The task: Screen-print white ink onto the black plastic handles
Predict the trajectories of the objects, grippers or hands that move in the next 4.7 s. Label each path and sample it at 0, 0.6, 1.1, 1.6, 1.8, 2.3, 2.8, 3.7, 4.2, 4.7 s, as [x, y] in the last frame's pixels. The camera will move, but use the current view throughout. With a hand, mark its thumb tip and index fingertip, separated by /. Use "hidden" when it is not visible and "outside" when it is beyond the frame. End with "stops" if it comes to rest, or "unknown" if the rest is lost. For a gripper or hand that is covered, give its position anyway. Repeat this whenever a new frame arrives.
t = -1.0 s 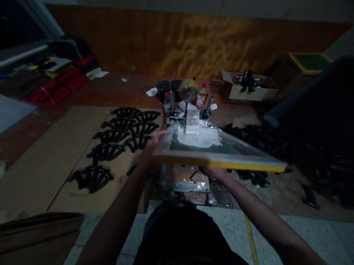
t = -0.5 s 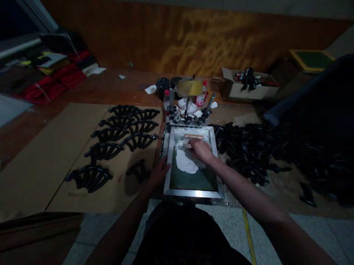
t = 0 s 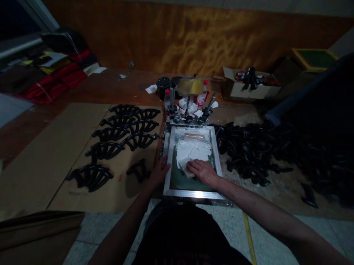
aluminium screen-printing frame: [192, 160] [206, 140] [210, 126] [210, 126] [210, 126] [198, 158] [193, 160] [201, 153] [207, 127] [207, 127]
small squeegee: [188, 168] [199, 115] [199, 115] [199, 115] [199, 115] [199, 115] [187, 157] [199, 119] stops
black plastic handle: hidden [190, 160] [180, 166] [132, 172] [131, 173] [128, 175] [128, 175] [128, 175] [128, 175] hidden
black plastic handle: hidden hidden hidden [232, 153] [194, 157] hidden hidden hidden [183, 161] [121, 187]
left hand: [170, 164]/[167, 156] [158, 130]/[166, 129] unknown
right hand: [192, 169]/[187, 167] [212, 142]/[212, 142] [192, 168]/[188, 167] [228, 156]/[225, 153] [201, 159]/[196, 155] [218, 150]/[215, 145] [193, 159]/[190, 158] [221, 124]/[218, 123] [186, 165]/[187, 163] [232, 157]/[237, 152]

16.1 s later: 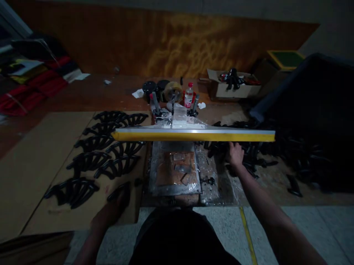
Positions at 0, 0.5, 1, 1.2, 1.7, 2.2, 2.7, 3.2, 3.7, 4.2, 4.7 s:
aluminium screen-printing frame: [187, 130] [192, 130] [182, 161] [182, 161] [183, 162] [188, 155] [191, 128] [191, 128] [194, 124] [183, 162] [183, 162]
small squeegee: [180, 116] [180, 116] [178, 141] [175, 159] [176, 172] [178, 115] [178, 115] [178, 115] [178, 115] [178, 115] [178, 169]
black plastic handle: [116, 194] [114, 195] [111, 199] stops
black plastic handle: [231, 149] [176, 162] hidden hidden hidden hidden [165, 171] [148, 180] [129, 190] [106, 203] [106, 203]
black plastic handle: hidden hidden hidden hidden hidden hidden hidden [213, 160] [175, 163] hidden hidden
left hand: [122, 206]/[125, 193] [140, 128]/[151, 127] [158, 171]/[156, 162] [157, 170]/[157, 162] [157, 170]/[157, 163] [140, 150]/[152, 153] unknown
right hand: [229, 149]/[228, 143] [182, 166]/[175, 163] [184, 145]/[182, 136] [181, 163]/[178, 162] [181, 174]/[175, 174] [208, 128]/[205, 129] [175, 171]/[175, 170] [218, 161]/[214, 161] [182, 167]/[174, 163] [198, 141]/[199, 129] [186, 171]/[181, 172]

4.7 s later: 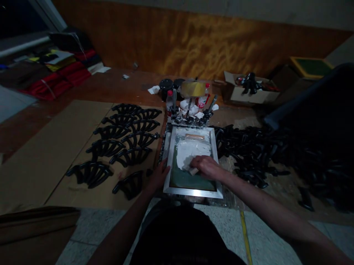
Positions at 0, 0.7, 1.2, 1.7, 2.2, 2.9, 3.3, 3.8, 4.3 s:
aluminium screen-printing frame: [193, 160] [201, 152] [214, 127] [214, 127] [214, 127] [194, 159] [192, 159] [193, 159] [200, 153]
small squeegee: [190, 164] [196, 114] [196, 114] [196, 114] [196, 114] [196, 114] [188, 151] [187, 165] [195, 129]
black plastic handle: hidden hidden [185, 159] [109, 201] [111, 198] [115, 191] stops
black plastic handle: hidden hidden hidden [234, 149] [188, 158] hidden hidden hidden hidden
left hand: [169, 166]/[168, 159] [160, 145]/[168, 148] unknown
right hand: [197, 168]/[191, 168] [218, 126]/[218, 120] [189, 163]/[189, 162] [234, 153]/[229, 147] [193, 161]/[187, 157] [213, 139]/[216, 130] [191, 155]/[190, 154] [192, 169]/[188, 167] [217, 125]/[217, 122]

